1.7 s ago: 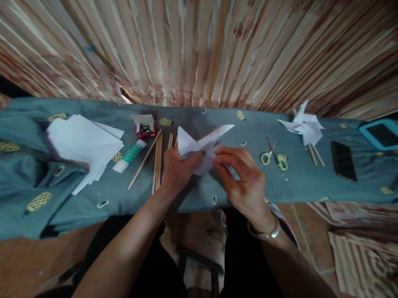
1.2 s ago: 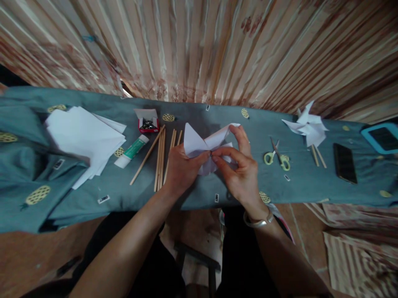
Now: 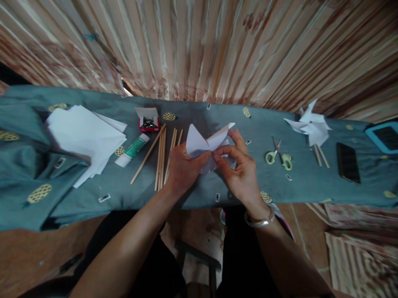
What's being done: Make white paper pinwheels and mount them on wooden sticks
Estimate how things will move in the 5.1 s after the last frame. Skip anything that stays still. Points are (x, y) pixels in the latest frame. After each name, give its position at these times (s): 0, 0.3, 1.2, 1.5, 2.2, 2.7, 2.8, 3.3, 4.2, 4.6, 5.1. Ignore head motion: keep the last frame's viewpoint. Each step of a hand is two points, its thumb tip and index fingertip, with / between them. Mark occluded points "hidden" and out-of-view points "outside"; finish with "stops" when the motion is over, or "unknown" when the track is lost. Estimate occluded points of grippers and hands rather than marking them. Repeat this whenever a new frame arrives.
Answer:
right hand: (215, 156)/(214, 157) (215, 156)/(214, 158) (214, 156)/(232, 130) (215, 155)/(233, 129) (215, 153)/(233, 129) (214, 155)/(232, 130) (214, 155)/(232, 130) (214, 156)/(231, 131) (213, 155)/(225, 136) (212, 156)/(222, 139) (212, 156)/(221, 140)

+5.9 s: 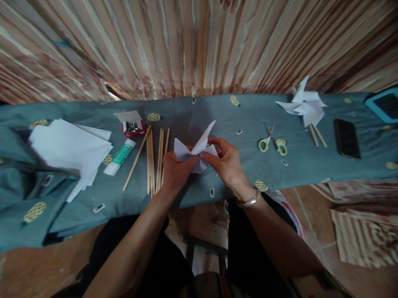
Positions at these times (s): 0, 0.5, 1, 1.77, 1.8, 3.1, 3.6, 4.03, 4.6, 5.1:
white paper pinwheel: (196, 151) (196, 151) (199, 151) (220, 150) (225, 149) (274, 148) (265, 153) (235, 176) (269, 198) (281, 201)
wooden stick: hidden hidden hidden (192, 173) (192, 173) (226, 167) (231, 171) (223, 161) (226, 165) (236, 170)
left hand: (199, 156)/(196, 153) (200, 155)/(196, 151) (203, 157)/(198, 151) (202, 159)/(197, 148) (198, 157)/(194, 148) (220, 186)/(212, 181) (223, 188)/(215, 185) (213, 180)/(209, 181) (209, 182)/(208, 191) (215, 186)/(206, 201)
right hand: (197, 154)/(205, 143) (198, 152)/(206, 139) (201, 154)/(209, 138) (222, 153)/(228, 139) (225, 153)/(231, 139) (260, 154)/(244, 137) (253, 156)/(248, 145) (243, 178)/(250, 154) (262, 190)/(276, 177) (277, 194)/(289, 181)

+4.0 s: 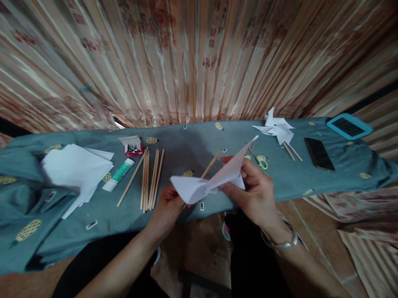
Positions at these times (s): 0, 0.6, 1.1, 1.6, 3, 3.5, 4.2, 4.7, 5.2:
white paper pinwheel: (211, 181) (232, 194) (238, 194) (243, 197) stops
wooden stick: (205, 172) (209, 176) (215, 179) (215, 182) (213, 186) stops
left hand: (197, 189)/(195, 191) (195, 191)/(195, 200) (199, 194)/(191, 208) (199, 196)/(197, 200) (198, 195)/(200, 201) stops
right hand: (217, 183)/(221, 164) (231, 191)/(230, 175) (239, 191)/(238, 177) (240, 194)/(239, 179) (240, 197)/(241, 180) (238, 199)/(239, 180) (236, 199)/(240, 181) (236, 200)/(240, 183) (240, 196)/(238, 182)

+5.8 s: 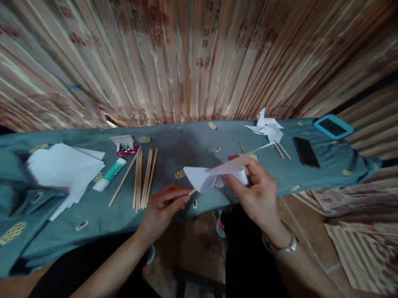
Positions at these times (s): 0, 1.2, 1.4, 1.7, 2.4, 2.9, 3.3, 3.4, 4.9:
white paper pinwheel: (219, 174) outside outside outside outside outside (220, 217) (215, 208) (191, 200)
wooden stick: (193, 191) (218, 250) (221, 239) (221, 231) (225, 236) (223, 235) (190, 240) (190, 231) (191, 248)
left hand: (189, 198)/(193, 195) outside (197, 292)/outside (190, 292)/outside (191, 295)/outside (191, 289)/outside (185, 247)/(197, 245) (185, 241)/(194, 233) (198, 235)/(200, 237)
right hand: (222, 174)/(226, 164) outside unknown

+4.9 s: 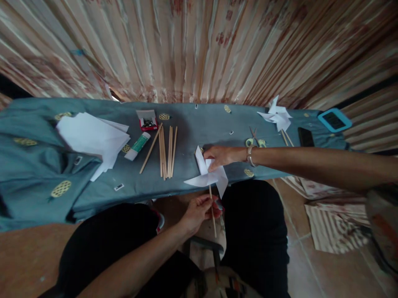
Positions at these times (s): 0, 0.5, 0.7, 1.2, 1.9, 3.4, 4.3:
left hand: (219, 197)/(217, 200) (217, 197)/(217, 200) (217, 196)/(218, 200) (217, 197)/(218, 199) (216, 196)/(217, 200) (217, 197)/(217, 199) (216, 190)/(216, 191)
right hand: (210, 171)/(209, 169) (210, 171)/(209, 169) (210, 172)/(208, 169) (210, 173)/(210, 169) (209, 171)/(208, 169) (210, 171)/(209, 168) (208, 163)/(204, 155)

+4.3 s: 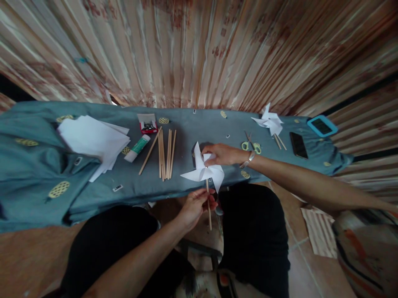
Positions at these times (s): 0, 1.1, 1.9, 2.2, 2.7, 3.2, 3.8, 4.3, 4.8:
white paper pinwheel: (205, 169) (207, 164) (233, 174) (251, 181) (252, 183) (240, 185) (232, 187) stops
wooden stick: (208, 203) (205, 195) (217, 178) (218, 179) (219, 179) (205, 156) (221, 169) stops
left hand: (214, 191)/(214, 192) (211, 187)/(212, 187) (205, 187)/(215, 184) (207, 187)/(218, 185) (212, 188)/(225, 184) (209, 167)/(212, 164) (220, 176)/(226, 175) stops
right hand: (205, 165)/(202, 158) (209, 162)/(206, 149) unknown

